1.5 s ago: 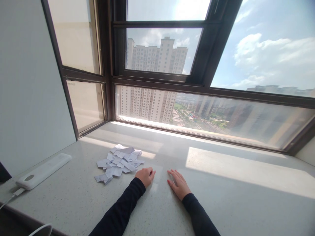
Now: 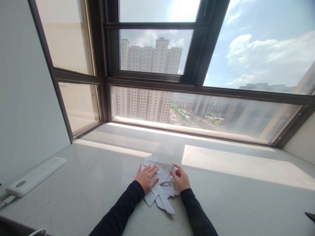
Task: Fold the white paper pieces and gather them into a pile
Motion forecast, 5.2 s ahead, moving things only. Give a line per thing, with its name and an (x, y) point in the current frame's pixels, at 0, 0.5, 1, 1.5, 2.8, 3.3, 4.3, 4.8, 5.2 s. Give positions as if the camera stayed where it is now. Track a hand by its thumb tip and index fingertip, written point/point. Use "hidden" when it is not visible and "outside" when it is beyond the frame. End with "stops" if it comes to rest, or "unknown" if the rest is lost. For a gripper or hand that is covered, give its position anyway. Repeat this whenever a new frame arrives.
triangular folded white paper: (167, 175) (175, 169) (166, 174) (162, 173) (162, 169) (163, 169) (173, 171) (164, 173) (164, 173)
pointed folded white paper: hidden hidden (157, 166) (156, 174) (158, 172) (159, 172) hidden hidden hidden
pointed folded white paper: hidden hidden hidden hidden hidden hidden (152, 160) (158, 175) (156, 171)
left hand: (158, 180)/(160, 170) (157, 172)/(157, 164) (153, 166)/(152, 168) (151, 163)/(158, 168) (152, 164)/(158, 167) (158, 171)/(160, 168) (150, 164)/(151, 167) (154, 167)/(163, 178) (163, 178)/(164, 179)
right hand: (171, 171)/(172, 165) (185, 164)/(185, 162) (172, 167)/(170, 170) (170, 167)/(168, 168) (170, 167)/(172, 161) (167, 169)/(171, 163) (176, 167)/(174, 165) (167, 171)/(168, 172) (164, 172)/(165, 172)

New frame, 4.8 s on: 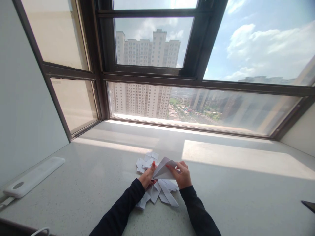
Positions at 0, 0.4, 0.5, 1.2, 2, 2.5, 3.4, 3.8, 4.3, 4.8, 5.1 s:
triangular folded white paper: (165, 170) (165, 170) (164, 168) (156, 165) (188, 158) stops
pointed folded white paper: (159, 171) (157, 167) (156, 167) (152, 161) hidden hidden hidden hidden hidden hidden hidden
square folded white paper: hidden hidden hidden hidden hidden hidden (162, 161) (165, 159) (153, 164) (148, 161) (149, 162)
square folded white paper: hidden hidden hidden hidden hidden hidden hidden hidden hidden (153, 157) (166, 158)
left hand: (154, 164)/(164, 174) (164, 174)/(165, 175) (163, 173)/(164, 173) (156, 162)/(164, 175) (154, 164)/(156, 168) (149, 160)/(152, 164) (146, 163)/(146, 157) (147, 168)/(142, 158) (152, 162)/(147, 152) (145, 160)/(145, 156) (147, 162)/(148, 160)
right hand: (168, 166)/(169, 168) (164, 167)/(166, 167) (165, 166)/(168, 161) (159, 170)/(160, 170) (191, 160)/(190, 157) (195, 156)/(198, 153) (167, 164)/(165, 160) (172, 162)/(171, 159) (166, 165)/(161, 165) (157, 157)/(160, 158) (172, 158)/(173, 160)

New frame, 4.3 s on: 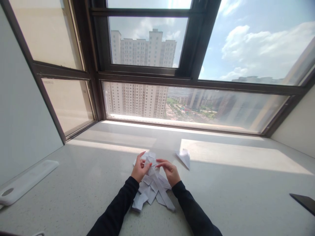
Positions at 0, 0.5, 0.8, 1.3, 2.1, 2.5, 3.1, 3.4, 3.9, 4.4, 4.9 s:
square folded white paper: (151, 165) (145, 161) (146, 163) (151, 165) hidden hidden hidden hidden hidden hidden hidden
square folded white paper: hidden (151, 157) (163, 158) (165, 157) (154, 166) (154, 166) (146, 160) (138, 157) (150, 166) (156, 169) (156, 169)
square folded white paper: hidden hidden hidden hidden hidden hidden (150, 189) (148, 188) (158, 166) (157, 170) (156, 170)
left hand: (149, 163)/(144, 153) (142, 161)/(143, 157) (144, 163)/(145, 161) (149, 163)/(147, 158) (151, 163)/(148, 156) (152, 165)/(147, 155) (146, 162)/(148, 156) (138, 158)/(139, 154) (153, 167)/(148, 153) (151, 164)/(153, 158) (153, 166)/(153, 158)
right hand: (163, 165)/(158, 165) (155, 157)/(157, 158) (169, 158)/(170, 160) (172, 160)/(172, 161) (160, 166)/(162, 167) (160, 166)/(161, 168) (157, 169)/(159, 165) (147, 184)/(151, 179) (163, 164)/(163, 166) (160, 166)/(161, 165) (159, 167)/(163, 159)

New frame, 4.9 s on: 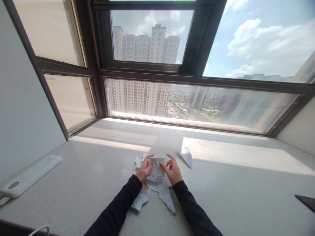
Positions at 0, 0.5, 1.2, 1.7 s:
square folded white paper: (157, 167) (179, 164) (193, 175) (193, 175)
square folded white paper: (157, 167) (179, 164) (192, 175) (193, 175)
left hand: (154, 163)/(155, 156) (155, 164)/(153, 155) (149, 160)/(149, 155) (149, 159)/(149, 155)
right hand: (161, 164)/(165, 157) (182, 163)/(181, 166) (195, 172)/(198, 175) (195, 172)/(200, 173)

